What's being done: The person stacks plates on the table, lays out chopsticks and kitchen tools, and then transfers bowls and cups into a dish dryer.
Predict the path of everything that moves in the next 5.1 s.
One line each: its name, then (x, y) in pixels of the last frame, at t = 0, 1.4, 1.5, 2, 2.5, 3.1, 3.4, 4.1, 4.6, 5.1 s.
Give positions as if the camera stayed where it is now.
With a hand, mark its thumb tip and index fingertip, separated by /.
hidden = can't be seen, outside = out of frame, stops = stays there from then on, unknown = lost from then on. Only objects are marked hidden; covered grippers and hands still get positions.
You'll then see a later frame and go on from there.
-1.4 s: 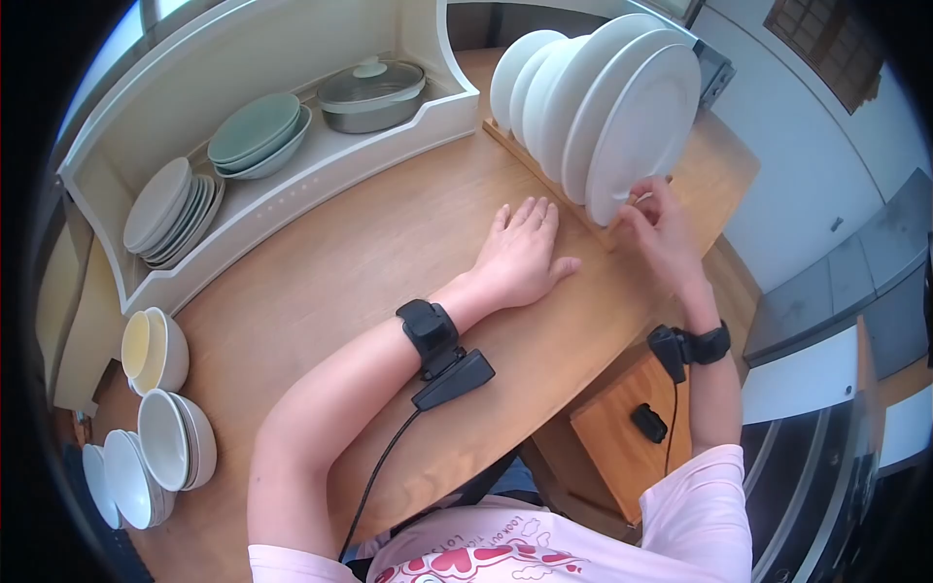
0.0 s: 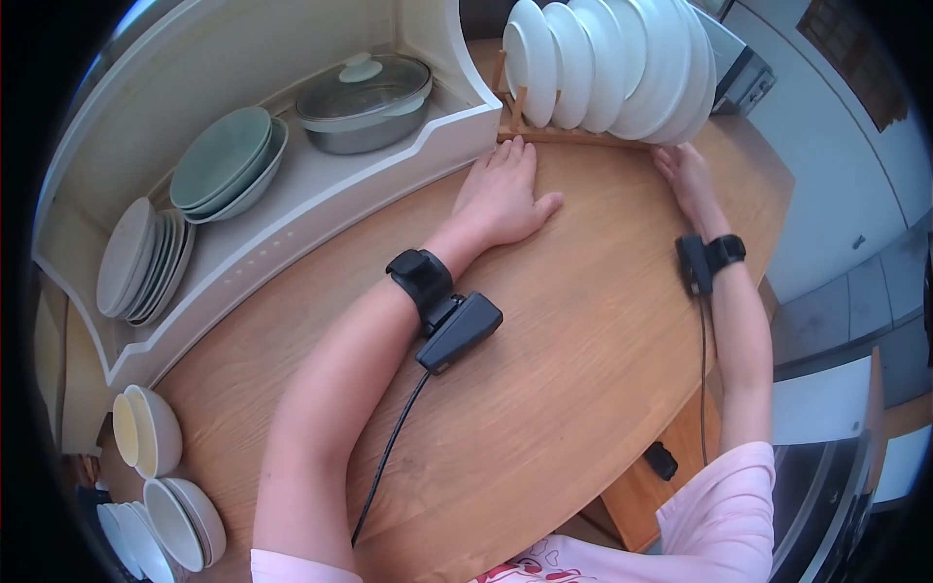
wooden rack of white plates: (609, 76) (598, 58) (592, 54) (581, 46) (571, 36) stops
right hand: (671, 138)/(661, 134) (553, 135)/(598, 125) (550, 132)/(597, 119) (544, 122)/(583, 101) (540, 152)/(567, 124) (140, 440)/(143, 427) (220, 463)/(227, 454) (247, 457)/(250, 445) (248, 465)/(253, 454) (256, 466)/(261, 458)

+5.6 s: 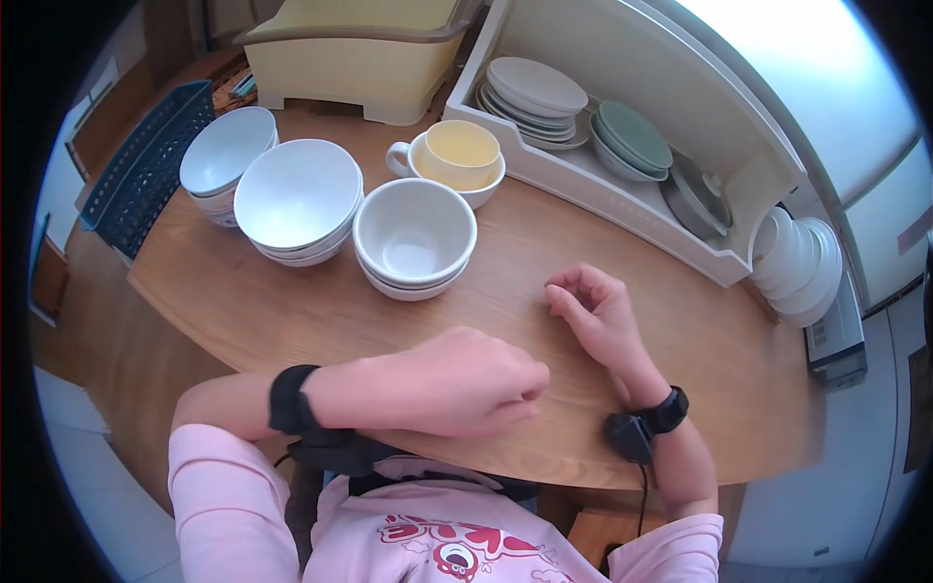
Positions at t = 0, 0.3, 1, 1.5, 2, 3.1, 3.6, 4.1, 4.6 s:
stack of cream bowls: (414, 238) (414, 238) (497, 269) (635, 282) (650, 287) stops
stack of white patterned bowls: (300, 201) (300, 201) (300, 201) (300, 201) (300, 201) (656, 388) (701, 374) (709, 354) (700, 348)
blue-rimmed bowl with yellow flowers: (227, 152) (227, 152) (231, 148) (258, 151) (296, 175) (558, 306) stops
white bowl with red flowers: (216, 203) (216, 203) (227, 201) (251, 205) (289, 239) (523, 376) stops
white bowl with blue pattern: (223, 220) (223, 220) (233, 218) (257, 223) (293, 254) hidden hidden hidden (507, 377)
white mug with nested yellow cups: (456, 163) (456, 163) (456, 163) (456, 163) (456, 163) (456, 163) (456, 163) (512, 184) (540, 194)
left hand: (528, 411)/(511, 396) (196, 164)/(195, 144) (211, 149)/(222, 157) (236, 154)/(243, 158) (268, 182)/(277, 176) (540, 300)/(522, 262) (401, 181)/(383, 118) (484, 216)/(483, 159) (488, 203)/(484, 150)
right hand: (550, 290)/(550, 290) (478, 249)/(478, 250) (537, 255)/(521, 252) (662, 283)/(649, 271) (520, 258)/(536, 236) (669, 362)/(659, 348) (707, 354)/(698, 345) (715, 339)/(707, 323) (713, 335)/(705, 324)

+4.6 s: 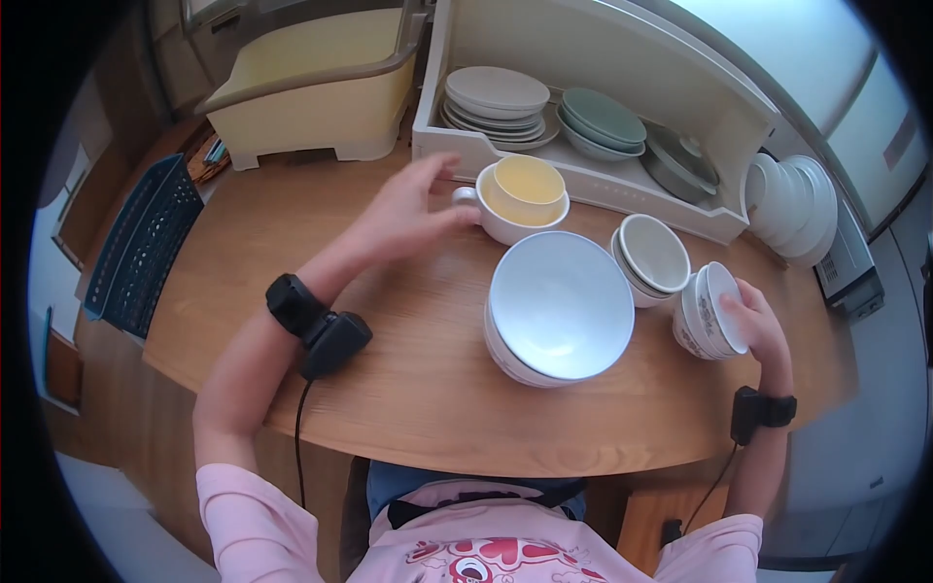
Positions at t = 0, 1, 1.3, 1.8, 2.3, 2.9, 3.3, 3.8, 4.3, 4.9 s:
blue-rimmed bowl with yellow flowers: (561, 305) (561, 305) (561, 305) (561, 305) (568, 301) (505, 259) (191, 163) (216, 190) (217, 194) (221, 219)
white bowl with red flowers: (522, 366) (522, 366) (522, 366) (522, 366) (522, 366) (522, 366) (522, 366) (522, 366) (553, 325) (565, 308)
yellow dish dryer with clear lid: (313, 85) (315, 95) (299, 126) (270, 204) (256, 239) stops
left hand: (474, 217)/(458, 167) (299, 118)/(293, 94) (271, 163)/(265, 135) (220, 316)/(213, 269) (273, 384)/(250, 256) (443, 170)/(471, 138) (151, 163)/(168, 152) (187, 193)/(192, 191) (195, 198)/(198, 203) (318, 108)/(311, 106)
right hand: (722, 296)/(713, 286) (736, 278)/(736, 264) (678, 269)/(674, 249) (599, 264)/(602, 243) (604, 242)/(605, 238) (642, 151)/(619, 155) (611, 206)/(609, 211) (584, 263)/(589, 246) (581, 272)/(583, 267) (593, 245)/(590, 246)

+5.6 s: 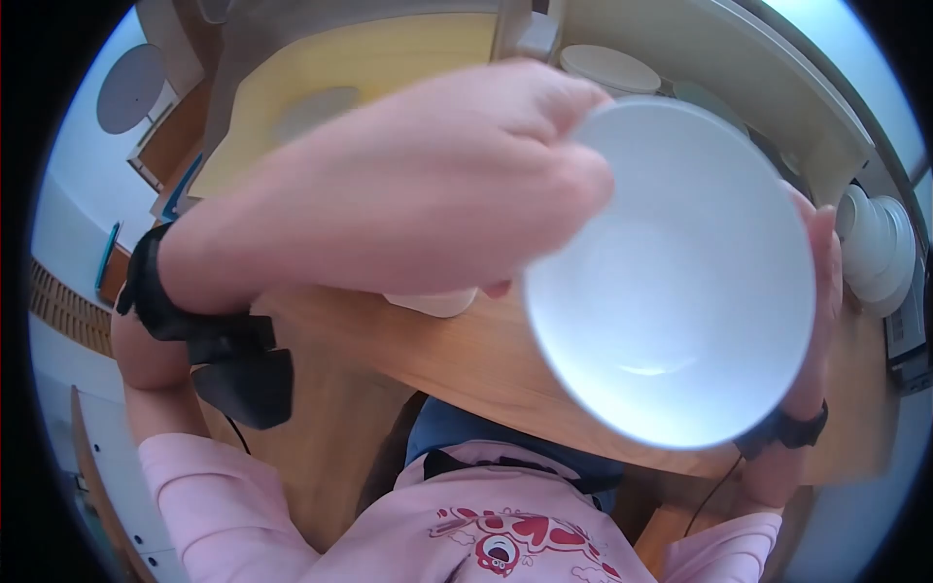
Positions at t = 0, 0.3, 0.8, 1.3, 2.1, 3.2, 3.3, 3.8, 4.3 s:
white bowl with red flowers: (669, 271) (306, 69) (317, 87) (319, 99) (323, 106) (311, 61) (329, 64) (426, 135) (420, 147)
left hand: (557, 191)/(595, 177) (246, 36)/(274, 23) (274, 94)/(284, 101) (279, 110)/(287, 114) (291, 116)/(287, 131) (278, 70)/(292, 65) (295, 68)/(313, 62) (399, 120)/(408, 121) (363, 85)/(360, 88)
right hand: (807, 202)/(736, 212) (716, 207)/(705, 206) (693, 209)/(685, 213) (675, 250)/(682, 238) (657, 274)/(654, 259) (650, 272)/(660, 270) (648, 272)/(661, 271) (646, 271)/(662, 270) (639, 267)/(655, 271)

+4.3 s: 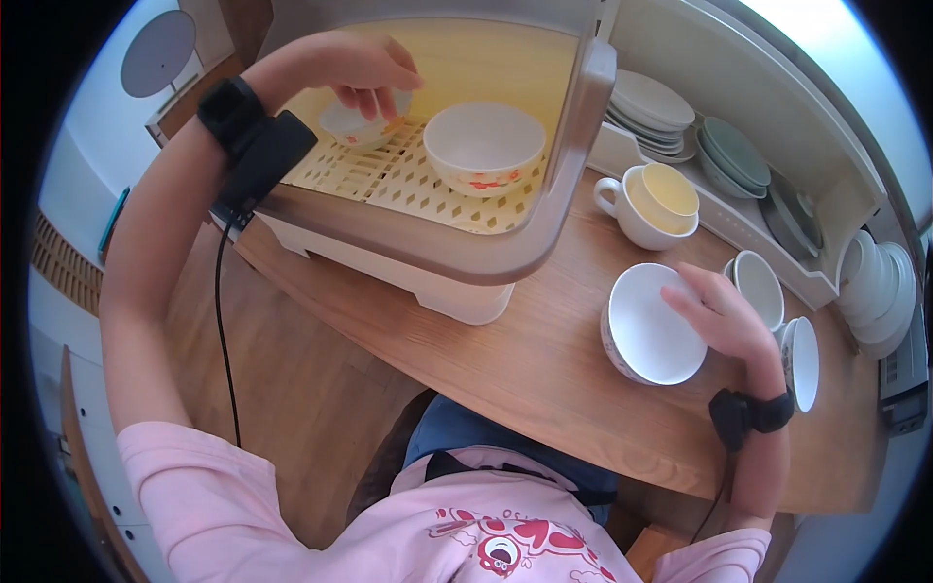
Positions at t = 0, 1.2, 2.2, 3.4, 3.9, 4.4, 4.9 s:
blue-rimmed bowl with yellow flowers: (362, 122) (434, 77) (483, 129) (375, 94) (378, 96) (382, 97) (401, 106)
white bowl with red flowers: (484, 149) (484, 149) (484, 149) (376, 124) stops
left hand: (416, 83)/(408, 85) (392, 69)/(407, 59) (447, 111)/(431, 124) (340, 107)/(333, 119) (336, 102)/(328, 123) (335, 103)/(322, 113) (331, 70)/(305, 91)
right hand: (664, 295)/(677, 299) (667, 273)/(661, 294) (666, 275)/(664, 298) (664, 275)/(658, 294) (666, 277)/(663, 296) (661, 279)/(659, 298) (662, 283)/(663, 306)

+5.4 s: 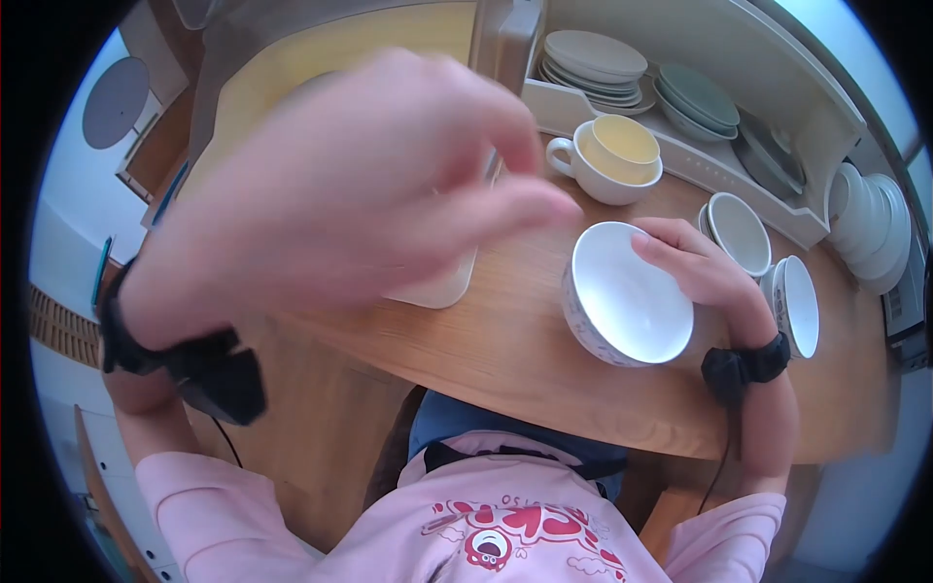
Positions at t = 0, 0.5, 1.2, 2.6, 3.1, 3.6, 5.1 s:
stack of white patterned bowls: (792, 306) (792, 306) (792, 306) (792, 306) (792, 306) (792, 306) (668, 294)
white bowl with blue pattern: (627, 294) (639, 306) (382, 56) (306, 95) stops
left hand: (535, 212)/(494, 186) (652, 255)/(535, 250) (348, 118)/(385, 100) (275, 105)/(275, 118) (275, 107)/(261, 121) (250, 83)/(247, 86) (602, 264)/(594, 217)
right hand: (630, 243)/(619, 258) (657, 223)/(613, 225) (686, 194)/(625, 229) (612, 237)/(596, 266) (598, 265)/(595, 283) (750, 202)/(757, 185) (691, 255)/(697, 271)

